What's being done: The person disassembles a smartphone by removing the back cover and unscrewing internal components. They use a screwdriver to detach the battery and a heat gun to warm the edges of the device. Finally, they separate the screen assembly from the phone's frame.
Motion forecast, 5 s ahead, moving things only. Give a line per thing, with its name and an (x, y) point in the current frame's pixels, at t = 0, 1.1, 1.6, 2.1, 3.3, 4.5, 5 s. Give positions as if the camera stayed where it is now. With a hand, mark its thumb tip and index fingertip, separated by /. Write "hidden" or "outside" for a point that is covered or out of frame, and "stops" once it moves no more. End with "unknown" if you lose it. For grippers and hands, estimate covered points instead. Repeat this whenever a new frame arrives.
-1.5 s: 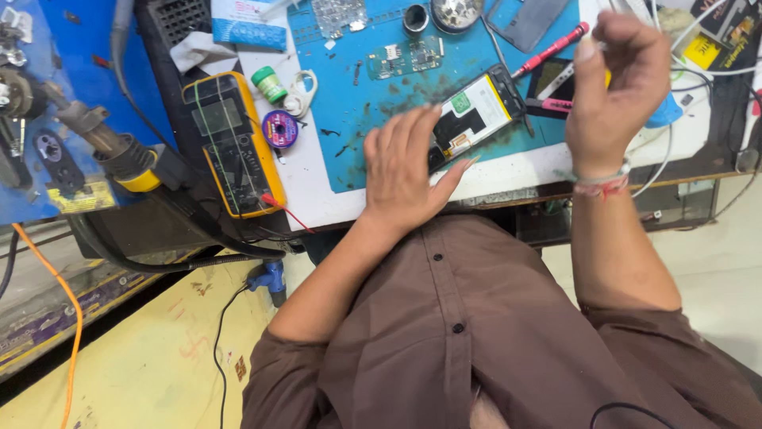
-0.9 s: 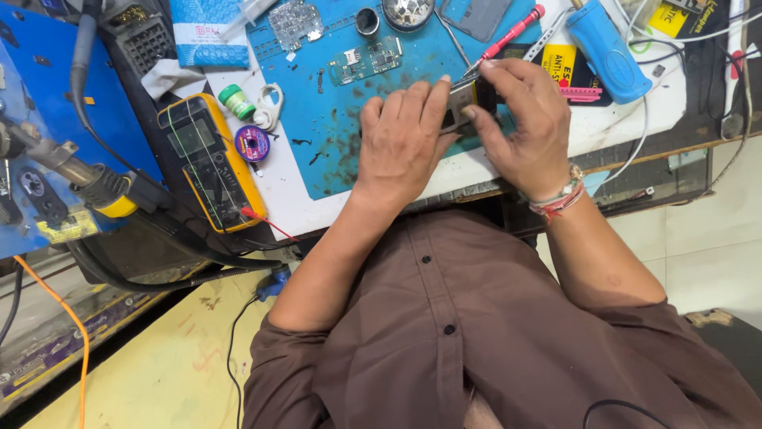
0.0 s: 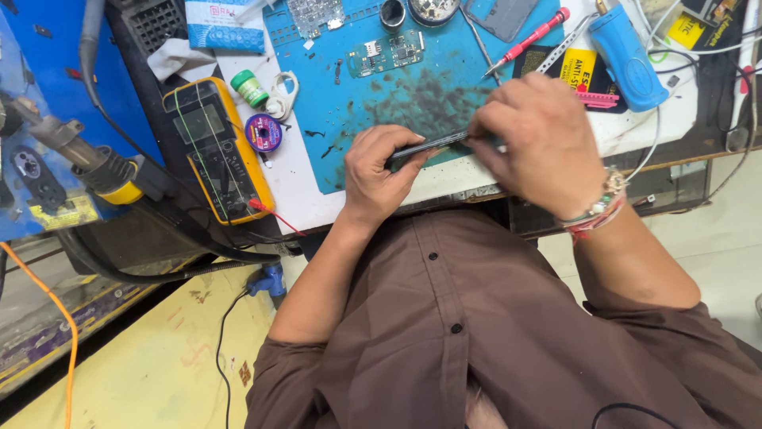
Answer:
opened black smartphone with exposed battery: (438, 144) (398, 88) stops
blue-backed smartphone: hidden hidden hidden hidden (446, 169) (421, 166) (419, 168)
left hand: (430, 153)/(416, 141) (381, 98)/(354, 81) (404, 150)/(397, 140) (410, 153)/(405, 144) (379, 132)/(481, 151) (357, 134)/(457, 147) (355, 133)/(457, 151)
right hand: (475, 145)/(484, 135) outside unknown

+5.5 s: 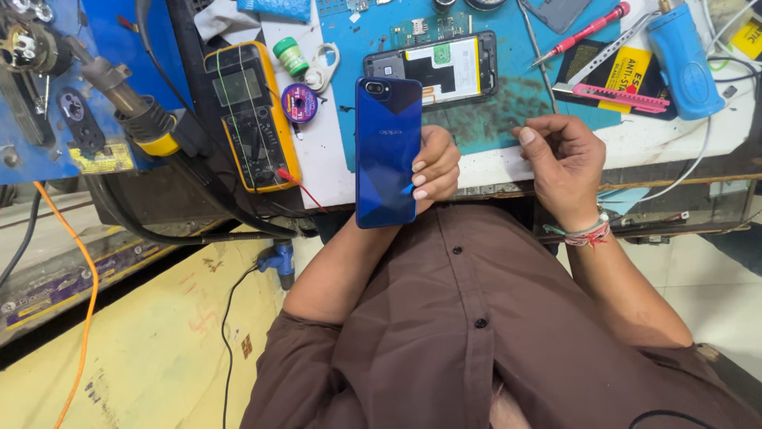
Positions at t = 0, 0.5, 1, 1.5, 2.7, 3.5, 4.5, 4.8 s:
blue-backed smartphone: (388, 153) (467, 126) (482, 123) (483, 125) (500, 120) (495, 120) (475, 129) (527, 105)
left hand: (412, 147)/(409, 168) (415, 111)/(450, 99) (457, 127)/(473, 113) (457, 123)/(474, 110) (470, 109)/(488, 97) (458, 122)/(476, 107) (461, 132)/(472, 108) (470, 144)/(486, 127)
right hand: (526, 133)/(529, 125) (556, 152)/(559, 147) outside outside outside outside (486, 165)/(492, 170) (525, 150)/(522, 157)

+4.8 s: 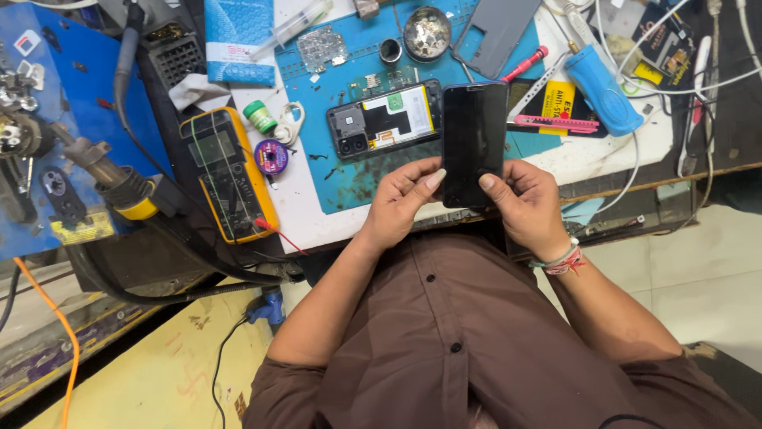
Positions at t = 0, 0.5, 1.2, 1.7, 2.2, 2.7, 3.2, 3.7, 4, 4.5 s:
opened black smartphone with exposed battery: (385, 120) (385, 120) (385, 120) (395, 122) (405, 157) (410, 152) (396, 149) (386, 132) stops
blue-backed smartphone: (473, 144) (472, 149) (553, 22) (518, 45) stops
left hand: (436, 179)/(449, 162) (453, 186)/(462, 176) (423, 190)/(416, 165) (379, 162)/(346, 108) (392, 180)/(373, 154) (396, 171)/(391, 153) (395, 154)/(398, 134) (385, 135)/(387, 119) (381, 131)/(380, 113) (377, 128)/(378, 111)
right hand: (486, 180)/(485, 186) (485, 180)/(482, 186) (548, 87)/(570, 60) (459, 167)/(463, 155) (434, 145)/(431, 125) (428, 150)/(439, 133) (420, 141)/(428, 122) (417, 139)/(428, 129) (424, 167)/(437, 146) (429, 166)/(442, 157)

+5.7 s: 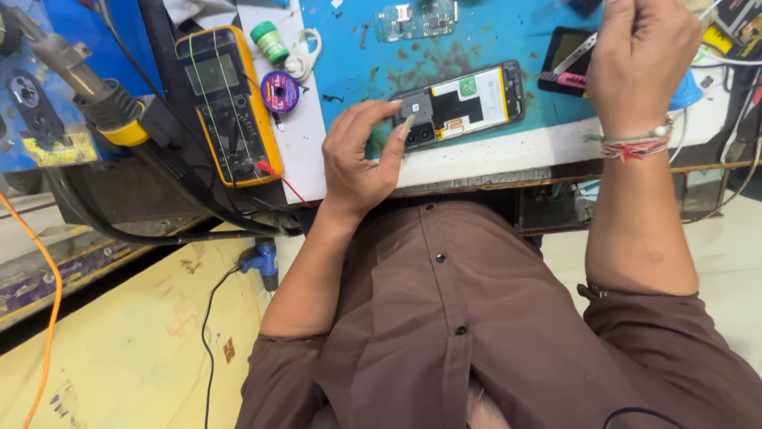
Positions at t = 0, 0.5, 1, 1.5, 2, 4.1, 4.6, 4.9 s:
red precision screwdriver: hidden (480, 104) (484, 115) (489, 119) (460, 130) hidden hidden hidden
left hand: (401, 127)/(393, 105) (467, 80)/(480, 76) (342, 26)/(322, 14) (438, 153)/(405, 81) (434, 152)/(402, 81) (440, 152)/(416, 94) (442, 152)/(408, 86) (438, 155)/(398, 87)
right hand: outside/(622, 24) (479, 110)/(489, 102) (501, 111)/(511, 116) (482, 130)/(524, 94) (458, 138)/(480, 119) (729, 274)/outside (649, 164)/(653, 156) unknown

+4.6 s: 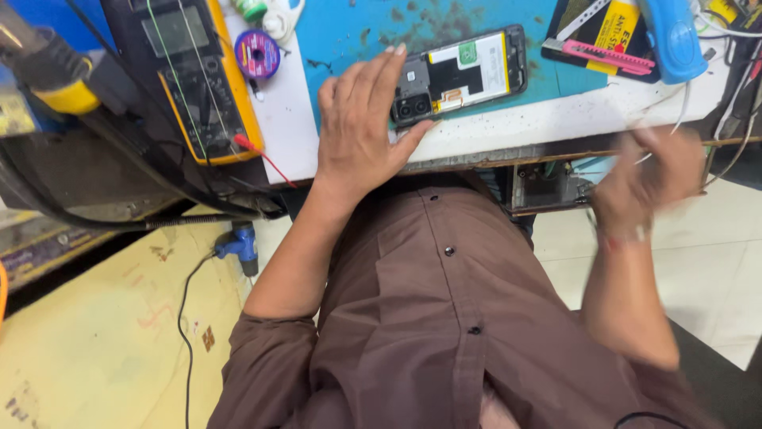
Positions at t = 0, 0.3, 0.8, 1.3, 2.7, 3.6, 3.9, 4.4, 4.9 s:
opened black smartphone with exposed battery: (458, 77) (450, 81) (447, 78) (454, 80) (450, 89) (402, 68) (405, 67) (421, 66) (438, 71)
red precision screwdriver: hidden hidden (511, 33) (477, 70) hidden outside stops
left hand: (430, 126)/(396, 50) (426, 130)/(385, 51) (429, 128)/(386, 48) (429, 131)/(388, 48) (428, 140)/(370, 57) (436, 91)/outside (443, 101)/outside (472, 112)/(387, 6) (460, 115)/(396, 21)

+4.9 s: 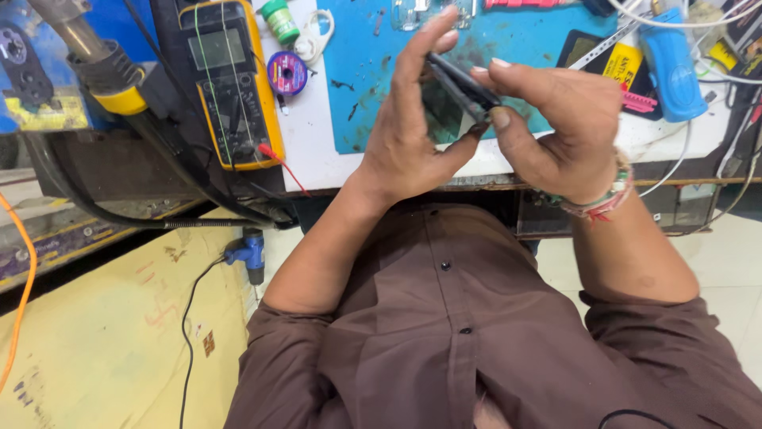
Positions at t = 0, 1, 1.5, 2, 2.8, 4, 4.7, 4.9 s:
opened black smartphone with exposed battery: (462, 88) (414, 103) (430, 96) (430, 81) (416, 106) (434, 146) (439, 150) (443, 145)
left hand: (480, 131)/(428, 40) (375, 113)/(364, 45) (393, 116)/(387, 45) (391, 100)/(390, 31) (348, 70)/(392, 25) (387, 98)/(436, 79) (405, 108)/(441, 86) (415, 118)/(443, 90)
right hand: (501, 107)/(504, 62) (423, 142)/(441, 109) (426, 146)/(445, 83) (428, 135)/(459, 73) (452, 129)/(463, 113) (456, 150)/(468, 143) (462, 149)/(464, 120) (468, 137)/(484, 78)

